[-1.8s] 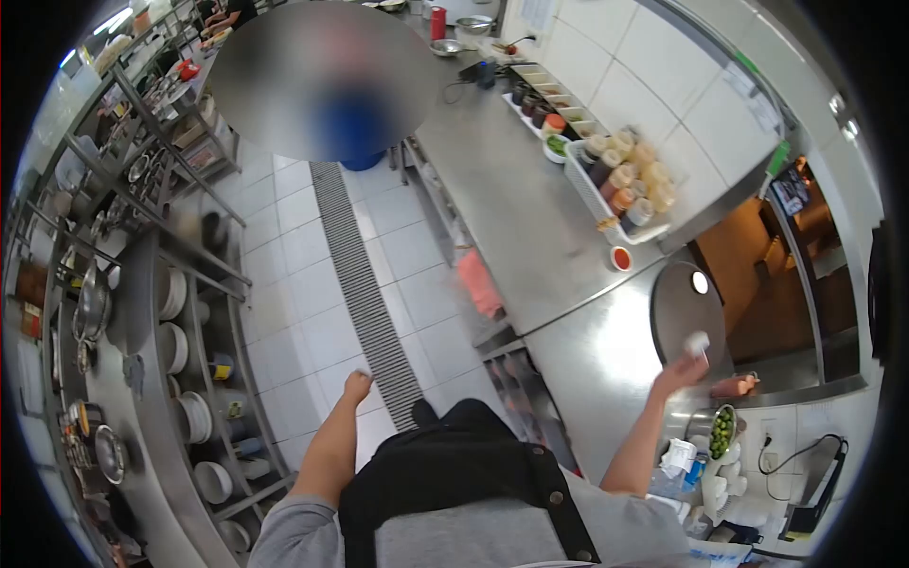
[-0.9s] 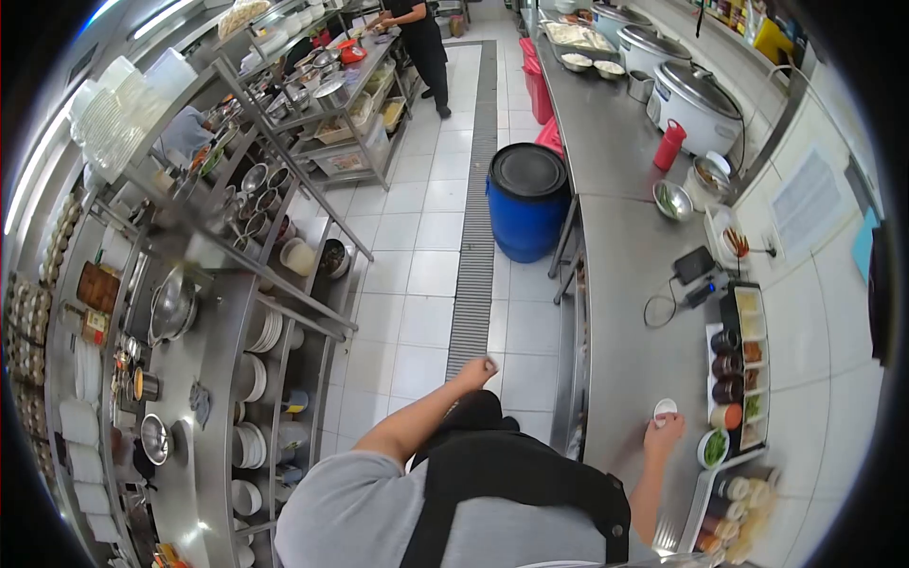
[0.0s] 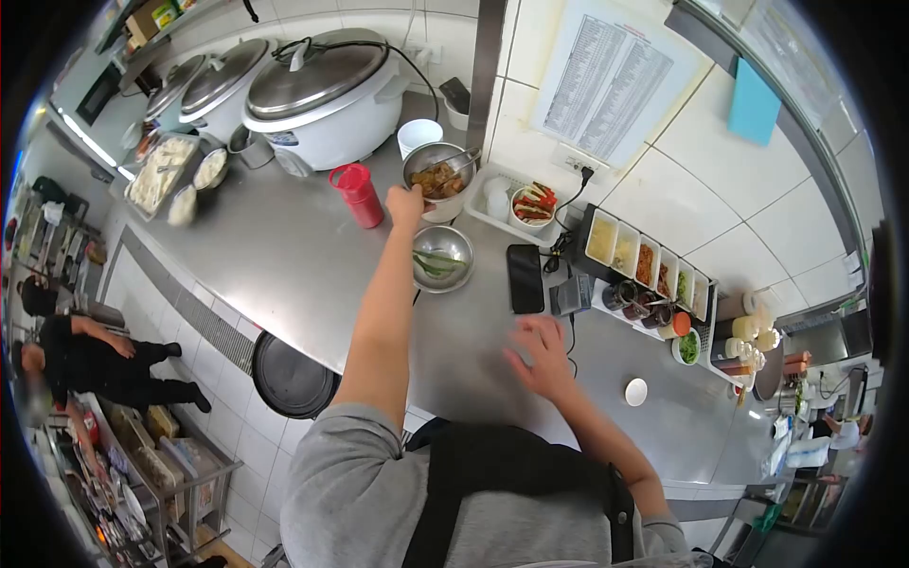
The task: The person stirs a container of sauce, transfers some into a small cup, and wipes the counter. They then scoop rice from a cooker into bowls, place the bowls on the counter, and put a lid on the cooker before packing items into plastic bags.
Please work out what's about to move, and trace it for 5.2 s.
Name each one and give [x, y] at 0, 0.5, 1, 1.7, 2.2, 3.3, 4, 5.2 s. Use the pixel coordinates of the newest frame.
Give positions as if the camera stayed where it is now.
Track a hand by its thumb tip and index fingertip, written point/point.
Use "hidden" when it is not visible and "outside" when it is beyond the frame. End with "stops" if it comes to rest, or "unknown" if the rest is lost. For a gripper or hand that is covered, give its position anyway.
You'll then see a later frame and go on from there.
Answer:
steel bowl of fried pieces: [438, 172] [362, 290] stops
clear tub of white sauce: [445, 207] [435, 190] [431, 201] [500, 354] [496, 363] [630, 387] [656, 399] [631, 383]
clear round plastic lid: hidden [434, 184] [431, 194] [500, 353] [595, 381] [610, 424] stops
white plastic spoon: hidden hidden hidden hidden [506, 358] [648, 387] [687, 407] [677, 408]
left hand: [419, 183]/[417, 189] [338, 314]/[336, 311] [336, 297]/[308, 289] [503, 379]/[479, 337] [487, 397]/[461, 353] [624, 408]/[620, 384] [653, 418]/[644, 391] [632, 409]/[618, 379]
right hand: [511, 353]/[516, 335] [455, 209]/[451, 201] [444, 211]/[439, 207] [495, 396]/[491, 388] [609, 408]/[614, 403] [682, 404]/[700, 388] [700, 413]/[702, 412] [691, 426]/[687, 423]

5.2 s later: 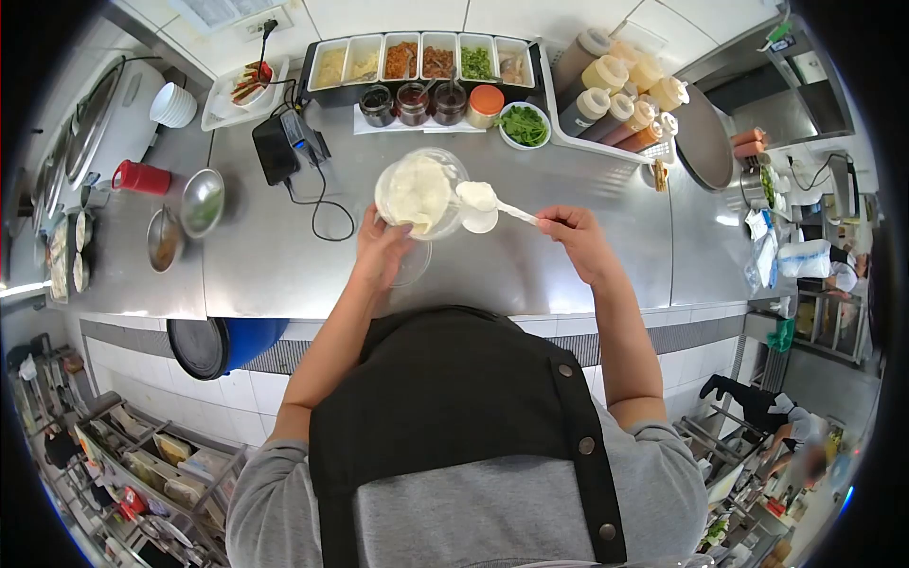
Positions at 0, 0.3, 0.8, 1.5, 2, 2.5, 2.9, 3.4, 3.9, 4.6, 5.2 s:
clear tub of white sauce: [423, 195] [391, 180] [409, 188] [430, 201] [442, 196] [408, 176] [404, 181] [412, 186] [369, 211] [260, 255] [254, 264]
clear round plastic lid: [405, 260] [405, 260] [405, 260] [405, 260] [405, 260] [405, 260] [405, 260] [405, 260] [405, 260] [338, 223] [228, 266]
white plastic spoon: [497, 204] [502, 220] [500, 227] [481, 214] [461, 232] [502, 211] [502, 214] [487, 203] [372, 212] [261, 258] hidden
left hand: [409, 227]/[389, 197] [379, 214]/[361, 190] [395, 220]/[377, 197] [416, 235]/[396, 197] [424, 230]/[405, 192] [394, 208]/[376, 181] [387, 212]/[372, 187] [398, 217]/[381, 192] [331, 244]/[348, 217] [237, 279]/[255, 266] [207, 281]/[235, 278]
right hand: [538, 224]/[534, 222] [530, 230]/[529, 230] [530, 245]/[525, 238] [511, 224]/[508, 221] [488, 237]/[485, 235] [537, 224]/[534, 226] [528, 222]/[526, 219] [531, 220]/[525, 213] [428, 194]/[436, 162] [359, 197]/[363, 188] [240, 315]/[218, 285]

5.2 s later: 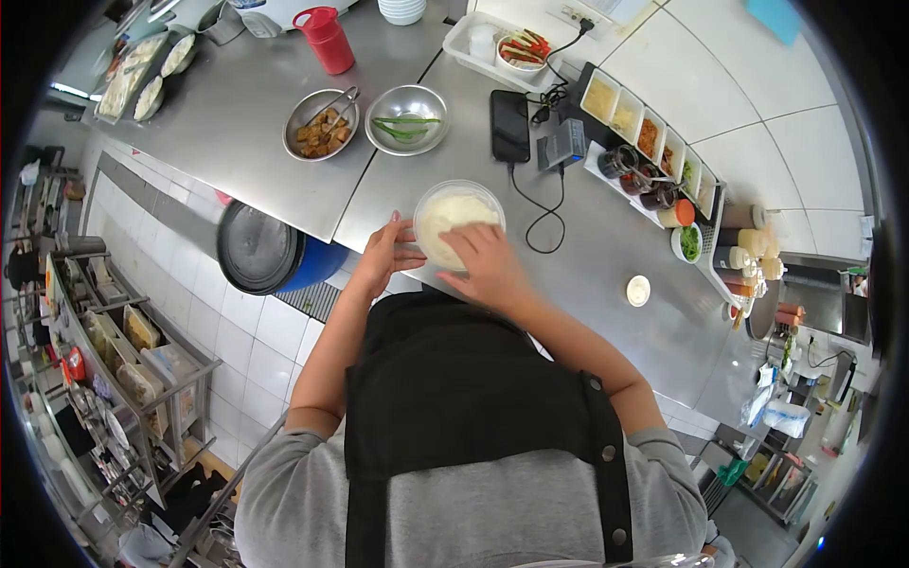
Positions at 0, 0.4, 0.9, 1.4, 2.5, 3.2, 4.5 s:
small white sauce cup: [638, 291] [638, 291] [638, 291] [638, 291] [638, 291] [638, 291] [659, 299]
steel bowl of fried pieces: [321, 125] [321, 125] [321, 125] [321, 125] [326, 120] [418, 15] hidden
steel bowl of green vegetable strips: [406, 121] [406, 121] [406, 121] [406, 121] [406, 121] [406, 121] outside
clear tub of white sauce: [459, 227] [453, 226] [461, 229] [424, 56] [415, 43] stops
clear round plastic lid: [460, 222] [456, 221] [463, 225] [424, 52] [418, 26] hidden hidden
left hand: [395, 212]/[416, 225] [429, 234]/[416, 232] [434, 237]/[427, 215] [392, 61]/[393, 53] [297, 141]/[290, 138] [379, 55]/[370, 63] [392, 17]/[387, 19]
right hand: [444, 279]/[441, 235] [431, 259]/[436, 193] [473, 208]/[499, 176] [557, 181]/[549, 159] [552, 259]/[554, 250] [601, 290]/[609, 283] [643, 303]/[688, 294]

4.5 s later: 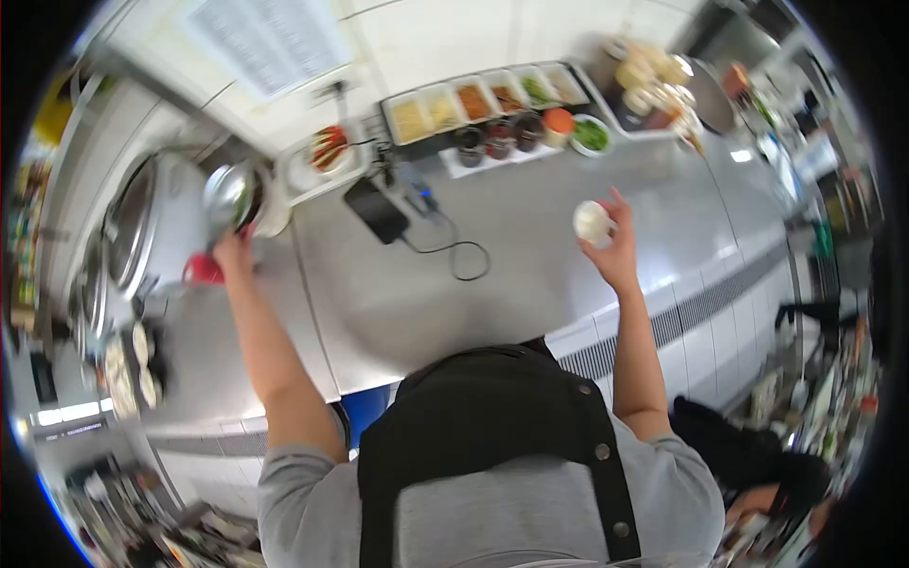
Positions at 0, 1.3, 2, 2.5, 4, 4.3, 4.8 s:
small white sauce cup: [592, 222] [755, 318] [731, 225] [699, 145] stops
steel bowl of green vegetable strips: [230, 197] [713, 231] hidden hidden hidden hidden hidden
blue cloth: hidden hidden [802, 183] [802, 183] [753, 168] [741, 173] [738, 194]
left hand: [235, 219]/[236, 221] [751, 307]/[763, 300] [760, 229]/[762, 217] [721, 193]/[715, 186] [756, 162]/[754, 165] [748, 173]/[741, 170] [743, 184]/[740, 186]
right hand: [581, 239]/[611, 190] [758, 328]/[784, 301] [740, 228]/[747, 203] [731, 151]/[741, 140] [767, 179]/[764, 154] [760, 183]/[762, 158] [752, 189]/[746, 177]

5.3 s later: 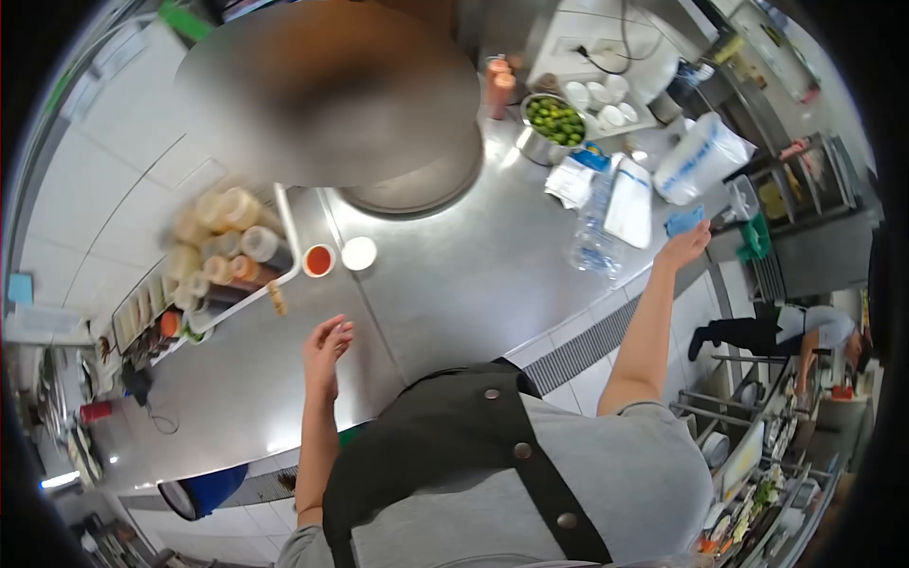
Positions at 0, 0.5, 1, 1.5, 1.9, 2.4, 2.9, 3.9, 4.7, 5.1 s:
blue cloth: [685, 222] [665, 234] hidden hidden hidden hidden hidden hidden hidden hidden
left hand: [341, 326]/[346, 318] [413, 341]/[413, 331] [337, 438]/[333, 427] [296, 553]/[296, 548] [275, 554]/[278, 550] [243, 541]/[255, 541] [387, 539]/[391, 534] [436, 488]/[443, 483] [434, 500]/[443, 494] [426, 507]/[435, 500]
right hand: [699, 219]/[691, 224] [585, 176]/[606, 170] [332, 458]/[300, 439] [297, 518]/[277, 520] [259, 530]/[247, 536] [192, 493]/[191, 494] [198, 491]/[197, 493] [215, 470]/[191, 471] stops

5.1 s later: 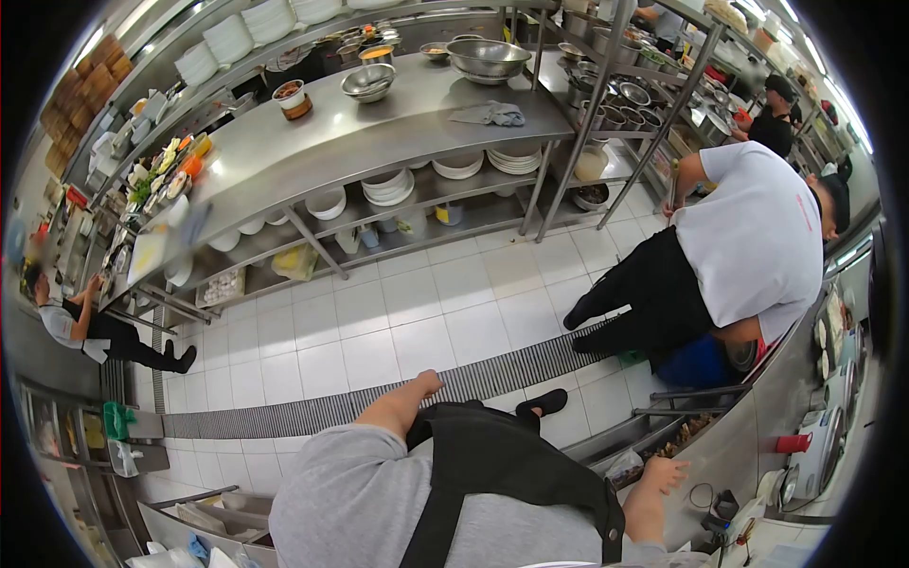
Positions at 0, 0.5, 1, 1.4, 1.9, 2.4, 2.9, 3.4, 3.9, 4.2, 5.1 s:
stack of small white bowls: hidden hidden hidden hidden hidden [792, 486] [792, 486] [780, 491] [785, 493] [818, 479] [812, 374]
left hand: [445, 383]/[433, 390] [438, 381]/[423, 392] [444, 378]/[436, 382] [450, 374]/[438, 375] [548, 327]/[539, 328] [634, 307]/[625, 307] [679, 274]/[672, 272] [712, 285]/[706, 284] [717, 287]/[711, 284] [733, 300]/[728, 298] [695, 290]/[685, 288]
right hand: [664, 464]/[691, 461] [666, 463]/[691, 462] [663, 465]/[691, 466] [663, 467]/[690, 466] [665, 459]/[693, 466] [744, 395]/[755, 397] [819, 442]/[823, 446] [785, 481]/[783, 507] [791, 487]/[786, 511] [818, 473]/[819, 488] [805, 369]/[819, 369]

